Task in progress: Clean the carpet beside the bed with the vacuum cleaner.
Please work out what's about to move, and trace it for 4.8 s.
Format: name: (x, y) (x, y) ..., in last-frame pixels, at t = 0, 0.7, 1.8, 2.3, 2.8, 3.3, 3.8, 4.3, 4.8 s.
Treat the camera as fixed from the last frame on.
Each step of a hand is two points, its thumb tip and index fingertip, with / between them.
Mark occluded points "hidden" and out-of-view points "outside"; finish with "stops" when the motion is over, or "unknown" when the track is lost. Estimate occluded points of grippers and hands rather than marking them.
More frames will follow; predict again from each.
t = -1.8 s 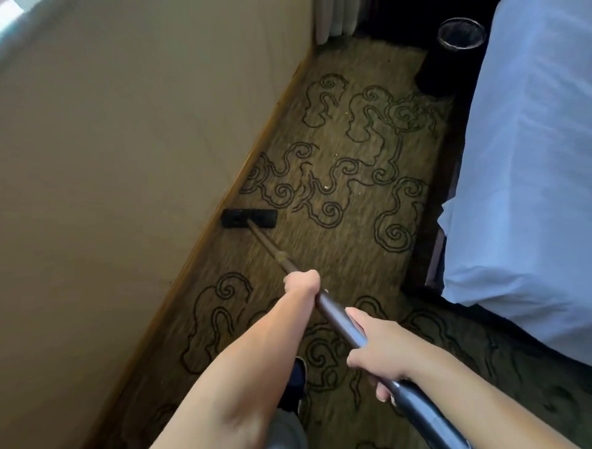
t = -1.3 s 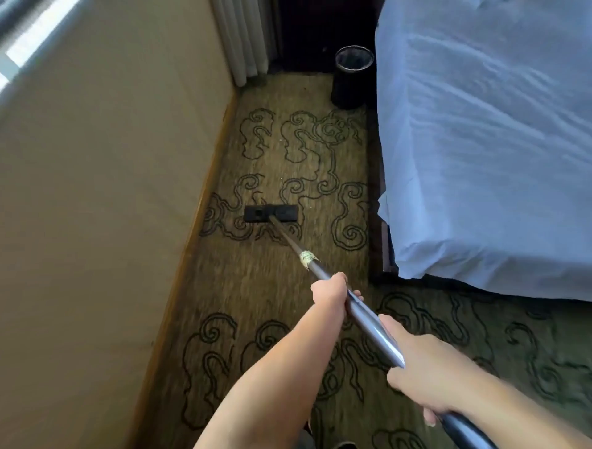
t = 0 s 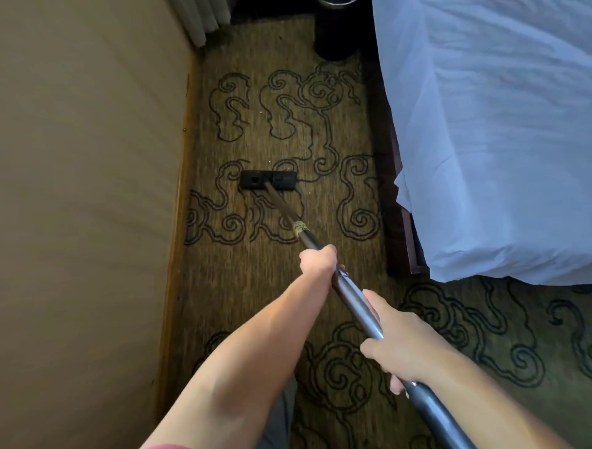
metal vacuum wand with black floor head and hose: (311, 242) (286, 171) (377, 315) (422, 444) outside outside outside outside outside
left hand: (332, 256)/(327, 259) (305, 190)/(301, 196) (402, 321)/(392, 320) (443, 435)/(436, 426) outside outside outside outside outside
right hand: (366, 342)/(360, 284) (317, 237)/(324, 197) outside/(458, 386) outside outside outside unknown

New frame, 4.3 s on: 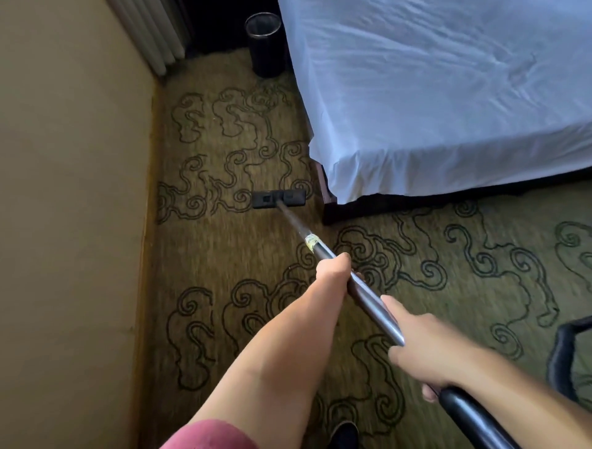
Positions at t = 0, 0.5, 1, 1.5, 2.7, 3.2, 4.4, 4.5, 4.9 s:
metal vacuum wand with black floor head and hose: (324, 253) (346, 298) (392, 382) (393, 398) (295, 258) (269, 195) (235, 92) (228, 81) (208, 62)
left hand: (350, 264)/(348, 268) (379, 303)/(376, 315) (416, 378)/(419, 385) (414, 395)/(415, 400) (292, 246)/(292, 249) (269, 189)/(269, 194) (238, 98)/(240, 104) (232, 88)/(234, 95) (213, 69)/(215, 77)
right hand: (396, 350)/(377, 294) (456, 399)/(418, 332) outside/(479, 441) outside (307, 295)/(301, 255) (272, 215)/(273, 185) (238, 91)/(240, 78) (228, 80)/(232, 68) (203, 58)/(210, 47)

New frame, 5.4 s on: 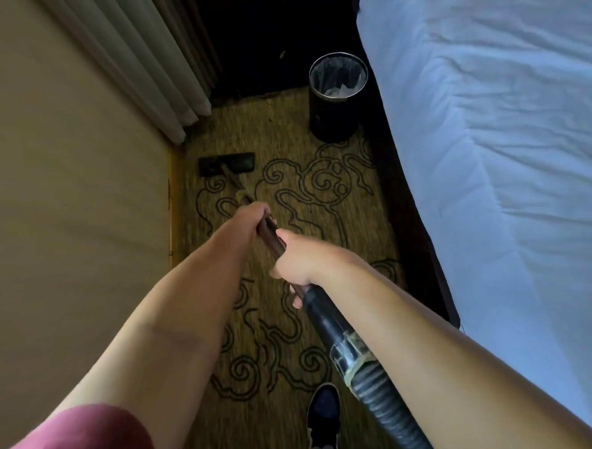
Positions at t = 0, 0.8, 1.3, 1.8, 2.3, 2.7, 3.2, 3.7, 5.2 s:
metal vacuum wand with black floor head and hose: (268, 234) (390, 268) (514, 384) outside outside outside outside outside outside
left hand: (270, 213)/(270, 215) (381, 248)/(381, 248) (481, 341)/(482, 341) outside outside outside outside outside outside
right hand: (282, 268)/(277, 226) (452, 330)/(429, 267) outside/(591, 420) outside unknown

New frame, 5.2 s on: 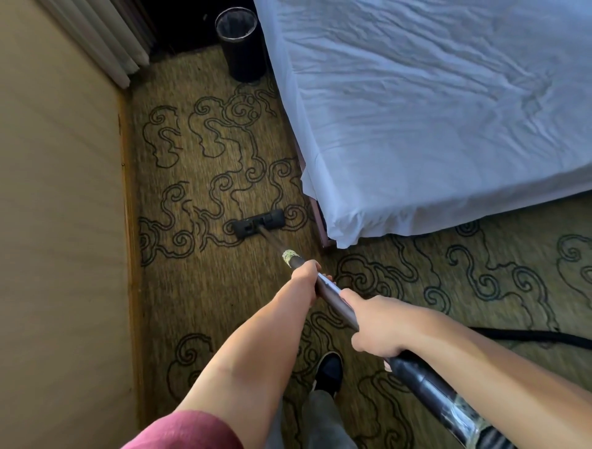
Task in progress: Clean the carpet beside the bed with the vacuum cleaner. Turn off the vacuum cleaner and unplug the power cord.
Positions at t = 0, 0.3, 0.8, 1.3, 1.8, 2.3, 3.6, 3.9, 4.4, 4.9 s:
metal vacuum wand with black floor head and hose: (324, 285) (333, 302) (344, 317) (334, 313) (338, 380) outside outside outside outside outside
left hand: (321, 270)/(325, 275) (330, 285)/(332, 288) (338, 294)/(341, 298) (326, 281)/(327, 281) (291, 306)/(295, 305) (380, 413)/(371, 401) outside outside outside outside
right hand: (361, 336)/(344, 296) (380, 362)/(363, 322) (407, 391)/(383, 340) (458, 431)/(414, 367) outside outside unknown

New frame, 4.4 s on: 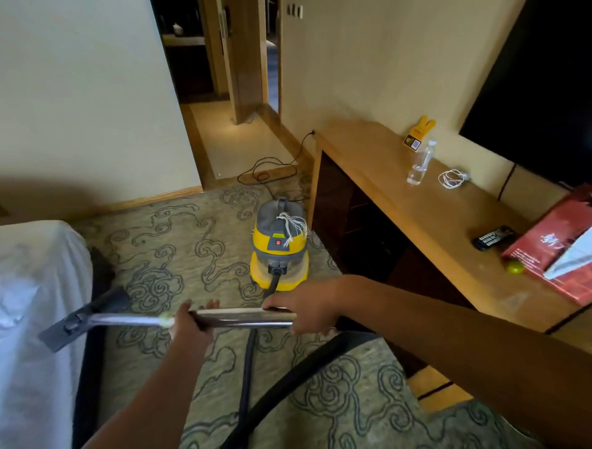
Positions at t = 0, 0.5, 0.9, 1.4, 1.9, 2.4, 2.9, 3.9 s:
metal vacuum wand with black floor head and hose: (222, 318) (193, 243) (179, 220) (215, 246) (229, 254) (231, 258) (228, 261) (228, 268)
left hand: (196, 299)/(198, 303) (185, 240)/(178, 240) (175, 222)/(170, 218) (205, 231)/(199, 230) (221, 242)/(216, 242) (225, 247)/(223, 245) (226, 250)/(222, 249) (226, 257)/(223, 257)
right hand: (295, 324)/(265, 303) (234, 242)/(218, 228) (212, 223)/(202, 210) (255, 222)/(259, 233) (276, 242)/(280, 254) (276, 240)/(281, 255) (276, 241)/(291, 247) (276, 239)/(289, 227)

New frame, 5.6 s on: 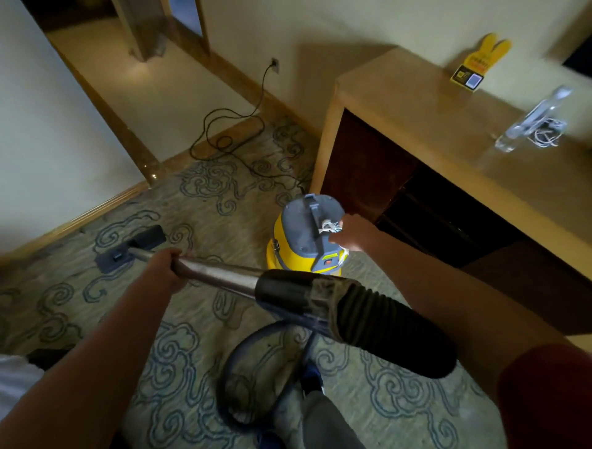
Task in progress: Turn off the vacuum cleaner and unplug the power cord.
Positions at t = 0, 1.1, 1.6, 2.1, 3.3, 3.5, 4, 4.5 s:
metal vacuum wand with black floor head and hose: (213, 273) hidden hidden (251, 180) (233, 132) (220, 123) (203, 79) (204, 57)
yellow and grey vacuum cleaner canister: (308, 236) (309, 191) (311, 197) (313, 202) (299, 152) (284, 137) (271, 95) (281, 76)
right hand: (326, 237)/(339, 226) (317, 196)/(330, 191) unknown

